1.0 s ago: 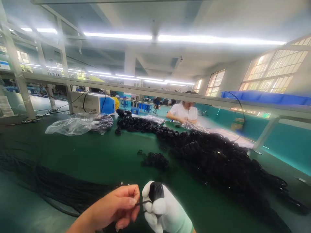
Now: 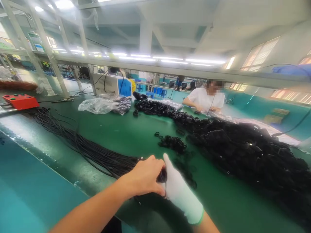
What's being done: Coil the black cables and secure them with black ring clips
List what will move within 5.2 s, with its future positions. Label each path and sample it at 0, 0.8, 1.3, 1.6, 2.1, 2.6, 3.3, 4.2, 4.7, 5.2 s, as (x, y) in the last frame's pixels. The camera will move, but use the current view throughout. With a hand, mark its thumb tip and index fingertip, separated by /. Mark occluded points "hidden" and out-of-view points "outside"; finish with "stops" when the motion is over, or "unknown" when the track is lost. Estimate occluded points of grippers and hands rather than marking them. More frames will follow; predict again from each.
black cable: (162, 175) (172, 169) (164, 173) (163, 166) (160, 168) (159, 168) (158, 167) (164, 164) hidden hidden
left hand: (163, 192)/(164, 174) (162, 161)/(166, 152) (162, 166)/(168, 159) (160, 161)/(161, 163) (160, 172)/(158, 174) (158, 172)/(156, 174) (152, 161)/(161, 161) (143, 155)/(145, 153) (142, 172)/(146, 168) (89, 153)/(92, 153)

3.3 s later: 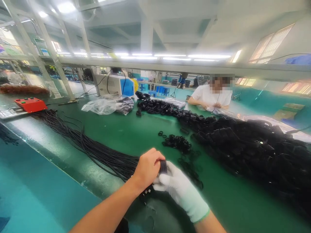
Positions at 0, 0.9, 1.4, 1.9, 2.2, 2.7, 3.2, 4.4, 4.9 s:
black cable: hidden hidden hidden hidden hidden (117, 134) (165, 181) (171, 178) (175, 182)
left hand: (156, 161)/(165, 161) (146, 156)/(148, 153) (146, 172)/(150, 169) (94, 153)/(97, 154) (100, 177)/(101, 174) (109, 129)/(114, 132) (164, 166)/(163, 172) (167, 164)/(166, 166) (167, 180)/(162, 183)
right hand: (161, 177)/(157, 165) (169, 172)/(165, 163) (187, 130)/(191, 127) (172, 151)/(173, 144) (125, 180)/(127, 164) (148, 144)/(144, 145) (163, 179)/(149, 185) (172, 179)/(157, 180) (177, 171)/(164, 170)

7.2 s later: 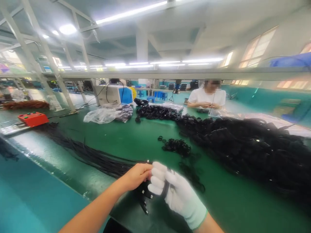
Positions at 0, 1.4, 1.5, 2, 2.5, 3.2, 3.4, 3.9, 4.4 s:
black cable: (166, 188) (164, 204) (163, 204) (143, 193) (141, 202) (136, 219) (141, 214) (152, 209) (160, 196)
left hand: (156, 173)/(159, 178) (159, 184)/(153, 186) (159, 185)/(157, 188) (139, 184)/(141, 183) outside/(120, 219) (135, 211)/(137, 207) (136, 203)/(141, 203) (147, 209)/(158, 201) (152, 190)/(163, 190)
right hand: (167, 173)/(161, 170) (160, 192)/(151, 197) (162, 193)/(153, 197) (140, 200)/(128, 207) unknown

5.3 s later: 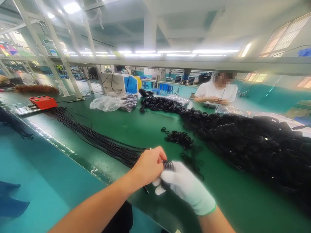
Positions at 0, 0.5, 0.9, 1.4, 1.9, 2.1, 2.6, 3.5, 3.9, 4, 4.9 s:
black cable: (167, 168) (176, 169) (203, 158) (188, 157) (190, 169) (184, 163) (171, 166) (179, 164) (175, 168) (173, 169) (166, 163)
black ring clip: hidden hidden hidden (176, 158) (173, 176) (172, 170) (166, 169) hidden hidden hidden hidden
left hand: (164, 165)/(165, 163) (164, 160)/(163, 157) (175, 176)/(176, 177) (176, 163)/(174, 164) (166, 168)/(164, 169) (162, 174)/(161, 175) (170, 182)/(176, 162) (170, 157)/(174, 149) (170, 162)/(179, 155) (170, 162)/(177, 155) (167, 167)/(163, 168)
right hand: (163, 176)/(155, 173) (175, 164)/(170, 162) (202, 149)/(198, 147) (179, 157)/(179, 152) (191, 178)/(180, 171) (177, 176)/(175, 167) (164, 178)/(165, 153) (176, 176)/(168, 155) (178, 154)/(164, 164) (177, 154)/(162, 164) (164, 173)/(161, 162)

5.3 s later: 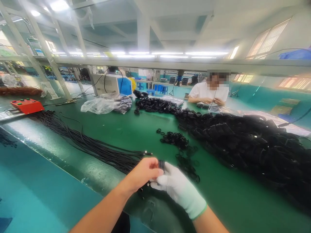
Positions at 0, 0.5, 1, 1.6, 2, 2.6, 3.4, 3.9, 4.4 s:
black cable: (161, 166) (160, 167) (158, 172) (155, 173) (156, 173) (162, 170) (195, 143) hidden hidden
left hand: (163, 172)/(160, 173) (160, 170)/(156, 172) (152, 167)/(161, 165) (150, 162)/(159, 160) (152, 162)/(160, 160) (152, 162)/(160, 153) (145, 156)/(147, 153) (140, 171)/(145, 169) (89, 156)/(92, 153)
right hand: (159, 179)/(156, 165) (158, 179)/(155, 170) (155, 183)/(151, 169) (161, 171)/(151, 169) (162, 170)/(152, 168) (165, 167)/(153, 166) (192, 148)/(193, 138) (190, 124)/(192, 123) (149, 152)/(147, 142)

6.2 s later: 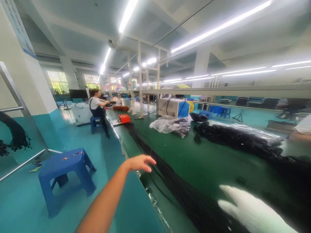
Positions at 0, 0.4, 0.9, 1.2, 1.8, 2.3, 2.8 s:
bundle of straight black cables: (168, 178) (149, 156) (152, 152) (157, 158) (163, 165) (162, 163) (159, 158)
left hand: (150, 168)/(153, 160) (139, 143)/(137, 143) (143, 141)/(142, 139) (146, 145)/(144, 143) (152, 147)/(150, 144) (170, 180)/(174, 176) (170, 182)/(173, 179)
right hand: (221, 199)/(219, 189) (159, 148)/(158, 149) (161, 154)/(161, 149) (172, 166)/(172, 163) (184, 179)/(187, 179) (195, 178)/(201, 187) (180, 179)/(189, 182)

